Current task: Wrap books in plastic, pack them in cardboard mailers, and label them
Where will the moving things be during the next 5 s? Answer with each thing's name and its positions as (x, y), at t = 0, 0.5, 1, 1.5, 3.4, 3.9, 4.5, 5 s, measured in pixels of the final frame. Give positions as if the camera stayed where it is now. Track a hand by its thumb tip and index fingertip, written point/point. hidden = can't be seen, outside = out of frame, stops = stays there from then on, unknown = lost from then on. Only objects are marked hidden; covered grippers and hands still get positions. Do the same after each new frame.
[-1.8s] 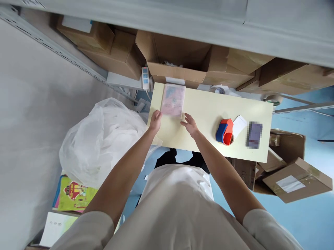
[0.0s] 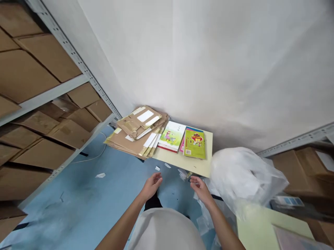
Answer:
small cardboard mailer with white labels: (140, 121) (140, 121) (139, 121) (137, 114) (131, 100) (180, 138) outside outside
left hand: (164, 178)/(162, 174) (131, 138)/(128, 138) (129, 129)/(129, 130) (121, 126)/(124, 129) (107, 108)/(110, 105) (155, 118)/(161, 114) outside outside
right hand: (191, 183)/(190, 178) (150, 146)/(152, 144) (146, 124)/(151, 125) (139, 116)/(143, 118) (165, 140)/(169, 140) (219, 155)/(223, 149) outside unknown

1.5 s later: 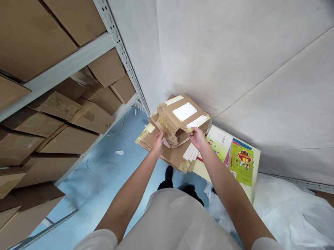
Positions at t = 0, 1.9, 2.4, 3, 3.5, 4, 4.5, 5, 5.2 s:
small cardboard mailer with white labels: (181, 116) (184, 98) (288, 209) outside outside outside outside outside outside
left hand: (163, 131)/(163, 133) (158, 113)/(163, 110) (277, 187)/(264, 162) outside outside outside outside outside outside
right hand: (192, 126)/(194, 127) (226, 170)/(225, 167) outside outside unknown

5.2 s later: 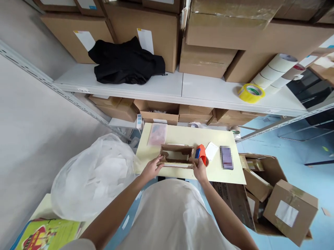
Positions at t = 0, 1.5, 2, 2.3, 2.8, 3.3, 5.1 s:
left hand: (163, 164)/(164, 157) (159, 160)/(159, 160) (161, 170)/(163, 171) (162, 169)/(164, 166) (162, 159)/(157, 155) (163, 159)/(160, 155) (172, 162)/(172, 150)
right hand: (193, 161)/(195, 163) (185, 164)/(187, 166) (190, 162)/(187, 154) (187, 162)/(186, 153) (193, 157)/(192, 148) (192, 153)/(191, 152) (200, 144)/(202, 152)

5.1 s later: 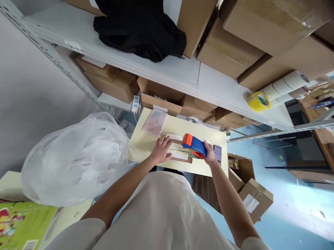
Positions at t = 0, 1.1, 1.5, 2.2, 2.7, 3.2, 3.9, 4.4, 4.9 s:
small cardboard mailer with white labels: (176, 149) (176, 153) (179, 152) (179, 152) (179, 152) (186, 151) (190, 157) (190, 152) (188, 148)
blue and orange tape dispenser: (195, 147) (193, 147) (190, 149) (187, 145) (194, 149) (195, 149) (198, 145) (198, 141) (207, 139)
left hand: (171, 154)/(172, 142) (181, 142)/(181, 143) (177, 145)/(177, 149) (173, 141)/(174, 144) (175, 140)/(174, 146) (179, 142)/(177, 147) (183, 140)/(181, 144) (187, 139)/(187, 142) (187, 143)/(184, 131)
right hand: (205, 141)/(204, 148) (204, 143)/(205, 150) (199, 143)/(202, 150) (194, 138)/(200, 146) (202, 143)/(206, 153) (205, 145)/(207, 153) (209, 140)/(209, 149) (208, 134)/(204, 139) (216, 137)/(208, 140)

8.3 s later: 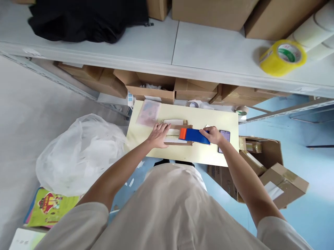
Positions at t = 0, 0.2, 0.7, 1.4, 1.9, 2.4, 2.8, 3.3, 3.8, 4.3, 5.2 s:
small cardboard mailer with white labels: (175, 133) (176, 134) (165, 136) (161, 137) (162, 138) (164, 137) (165, 137) (169, 138) (169, 138) (171, 140) (170, 133)
blue and orange tape dispenser: (195, 136) (212, 136) (196, 136) (200, 139) (191, 146) (197, 148) (190, 154) stops
left hand: (169, 146)/(172, 125) (169, 146)/(172, 126) (170, 149)/(171, 129) (182, 151)/(183, 134) (182, 152)/(183, 138) (155, 147)/(147, 131) (153, 155)/(149, 138) (154, 136)/(156, 130) (145, 138)/(154, 137) (158, 144)/(156, 134) (164, 147)/(163, 143)
right hand: (200, 131)/(208, 138) (213, 132)/(221, 138) (201, 132)/(202, 137) (197, 140)/(205, 140) (188, 144)/(193, 146) (194, 155)/(193, 152) (180, 156)/(186, 143) (184, 137)/(185, 135) (181, 155)/(185, 142) (187, 139)/(194, 135) (178, 139)/(181, 123)

